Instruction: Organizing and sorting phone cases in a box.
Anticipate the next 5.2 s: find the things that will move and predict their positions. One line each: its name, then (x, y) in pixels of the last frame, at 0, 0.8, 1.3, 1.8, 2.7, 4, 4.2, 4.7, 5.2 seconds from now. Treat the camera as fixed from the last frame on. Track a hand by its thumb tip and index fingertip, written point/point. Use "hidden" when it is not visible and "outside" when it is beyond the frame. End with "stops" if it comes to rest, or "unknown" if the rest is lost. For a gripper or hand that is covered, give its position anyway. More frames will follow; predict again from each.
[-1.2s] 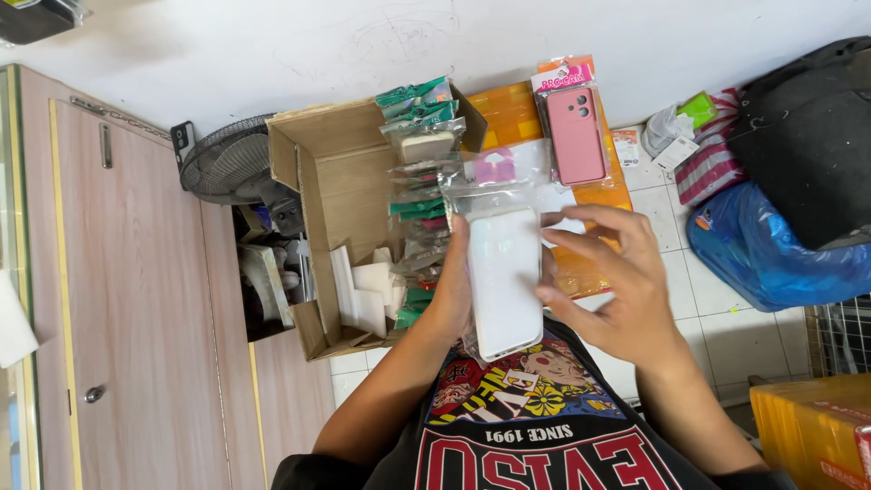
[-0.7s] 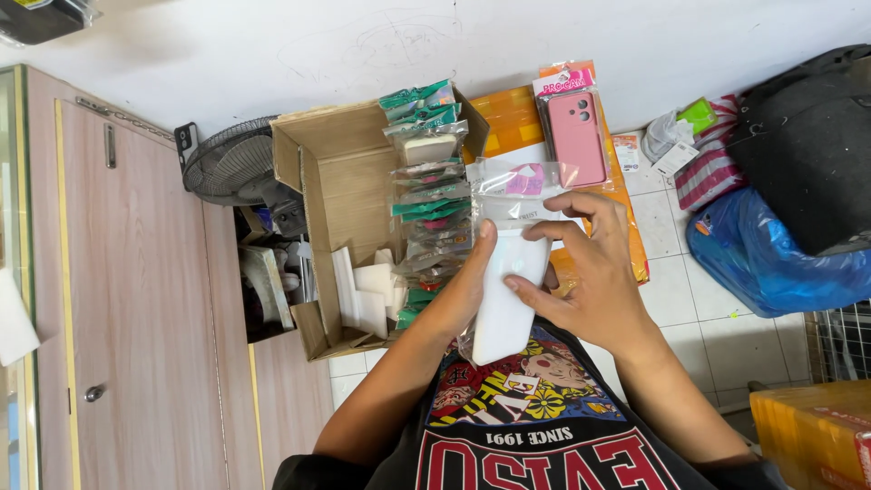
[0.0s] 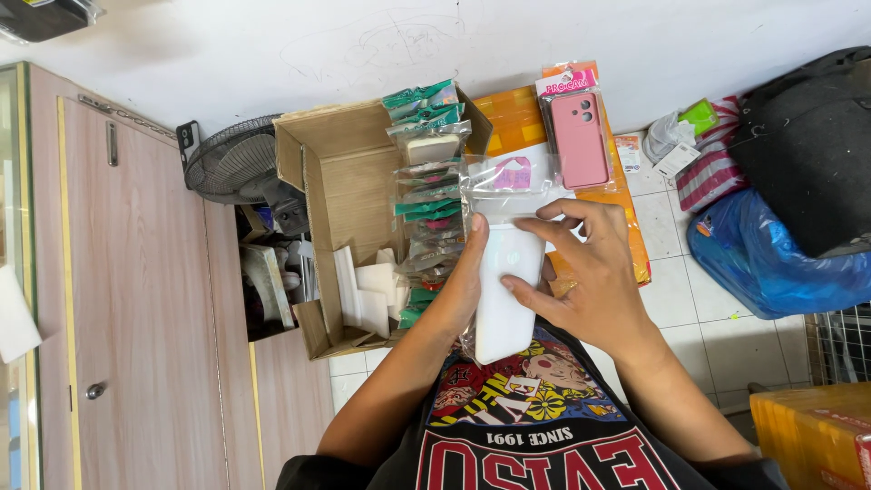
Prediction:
white phone case in clear bag: (509, 220) (342, 229) (411, 253) (511, 228) (574, 135) stops
white foam insert: (506, 294) (529, 220) (456, 248) (392, 274) (362, 239) stops
dark-edged phone case in clear bag: hidden (453, 340) (453, 340) (453, 340) (453, 340) (456, 297) (456, 303) (489, 293) (513, 288)
left hand: (474, 215)/(535, 227) (246, 225)/(333, 165) (319, 225)/(424, 180) (503, 240)/(508, 226) (453, 314)/(440, 293) (439, 285)/(441, 273) (444, 297)/(440, 287) (450, 357)/(447, 283) (487, 252)/(508, 237)
right hand: (508, 281)/(524, 233) (603, 213)/(623, 223) (509, 273)/(484, 253) (528, 272)/(523, 257) (590, 153)/(613, 154) (483, 310)/(492, 274) (485, 311)/(499, 291) (560, 268)/(579, 258) (546, 216)/(557, 216)

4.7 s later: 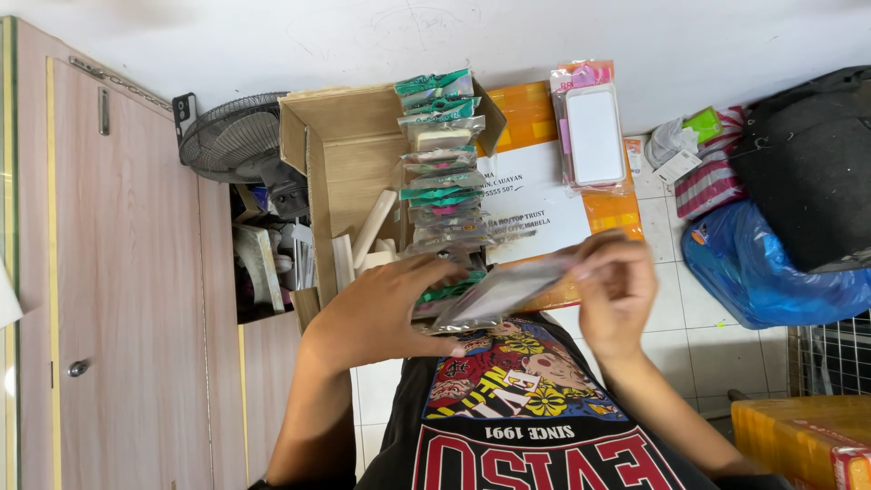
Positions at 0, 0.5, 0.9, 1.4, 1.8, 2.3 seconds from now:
dark-edged phone case in clear bag: (504, 291) (530, 288) (522, 307) (510, 305) (531, 237) (459, 214)
left hand: (458, 355)/(458, 279) (506, 250)/(524, 235) (511, 325)/(523, 260) (488, 301)/(499, 304) (490, 238)/(477, 181) (460, 205)/(496, 187)
right hand: (575, 270)/(595, 261) (563, 216)/(574, 216) (528, 230)/(520, 225) (521, 288)/(506, 265) (550, 253)/(550, 240) (519, 264)/(520, 244)

